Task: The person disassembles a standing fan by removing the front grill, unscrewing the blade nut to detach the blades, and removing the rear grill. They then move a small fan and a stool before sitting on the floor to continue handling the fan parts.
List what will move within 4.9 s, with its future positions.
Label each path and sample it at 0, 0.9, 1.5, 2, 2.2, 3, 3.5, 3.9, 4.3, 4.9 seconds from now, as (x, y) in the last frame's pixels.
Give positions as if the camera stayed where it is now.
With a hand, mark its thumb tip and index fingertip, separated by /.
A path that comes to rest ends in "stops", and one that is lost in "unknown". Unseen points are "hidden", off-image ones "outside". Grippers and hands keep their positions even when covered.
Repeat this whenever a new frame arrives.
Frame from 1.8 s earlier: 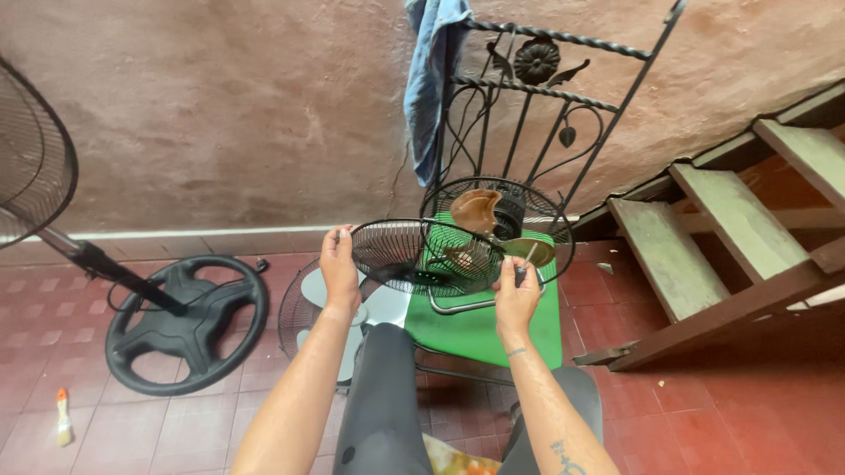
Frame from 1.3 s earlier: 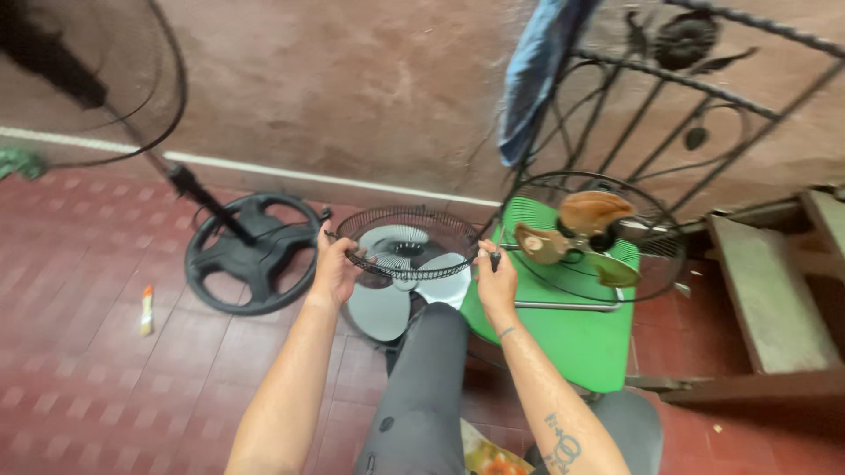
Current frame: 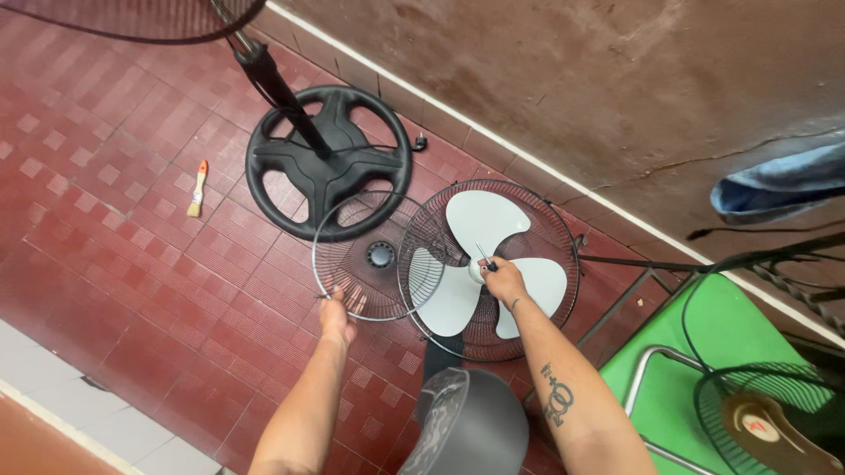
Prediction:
small black wire front grill: (379, 255) (343, 230) (323, 223) (405, 254) (438, 279) (443, 249) stops
black-handled screwdriver: (487, 261) (450, 284) (479, 212) (473, 191) (465, 199) (463, 215) (432, 210) (411, 223) (408, 229) (411, 236)
large white three-blade fan rotor: (481, 269) (456, 249) (459, 178) (444, 151) (432, 158) (437, 172) (362, 203) (321, 211) (325, 210) (439, 215)
left hand: (338, 286)/(339, 282) (309, 270)/(312, 267) (298, 271)/(296, 265) (370, 259)/(370, 259) (398, 259)/(399, 254) (371, 233)/(362, 217) (315, 275)/(306, 264) (287, 292)/(274, 282) (287, 282)/(277, 271) (351, 243)/(325, 221)
right hand: (482, 272)/(480, 264) (435, 281)/(438, 286) (464, 221)/(464, 223) (452, 200)/(459, 203) (444, 208)/(449, 208) (446, 221)/(444, 222) (441, 218)/(430, 182) (421, 227)/(397, 193) (420, 230)/(393, 198) (420, 239)/(397, 203)

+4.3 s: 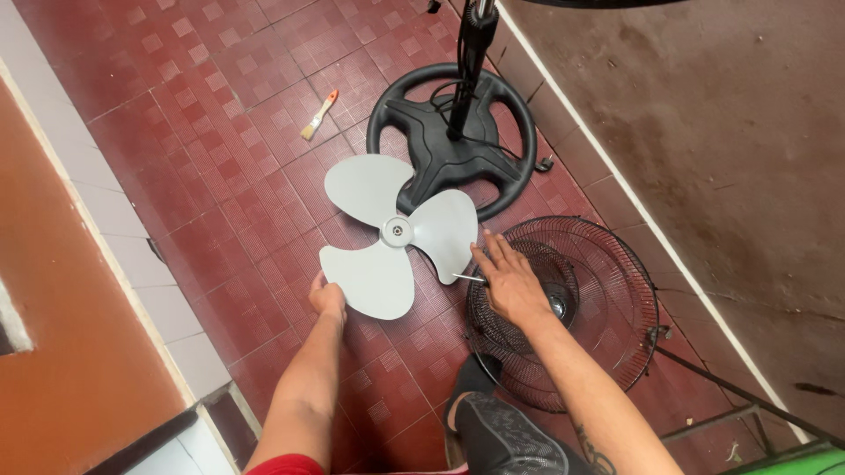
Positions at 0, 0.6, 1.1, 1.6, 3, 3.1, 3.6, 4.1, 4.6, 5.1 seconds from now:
black-handled screwdriver: (481, 280) (485, 292) (722, 354) outside outside outside outside outside outside outside
large white three-blade fan rotor: (397, 231) (586, 336) stops
left hand: (331, 282)/(324, 267) (414, 273)/(393, 241) (626, 311)/(633, 263) outside outside outside outside outside outside outside
right hand: (494, 284)/(475, 242) (493, 298)/(481, 253) (725, 365)/(753, 330) outside outside outside outside outside outside outside

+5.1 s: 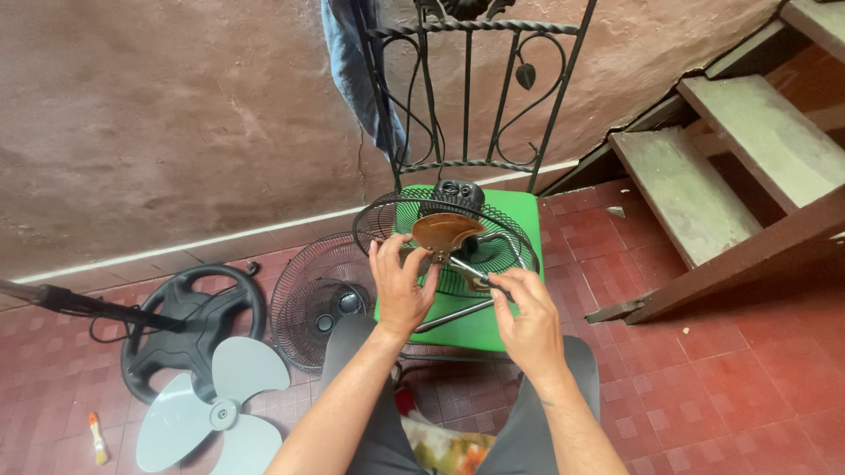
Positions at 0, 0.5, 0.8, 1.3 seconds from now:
right hand: (494, 293)/(492, 275) (501, 287)/(512, 272) (506, 288)/(523, 274) (507, 286)/(519, 267)

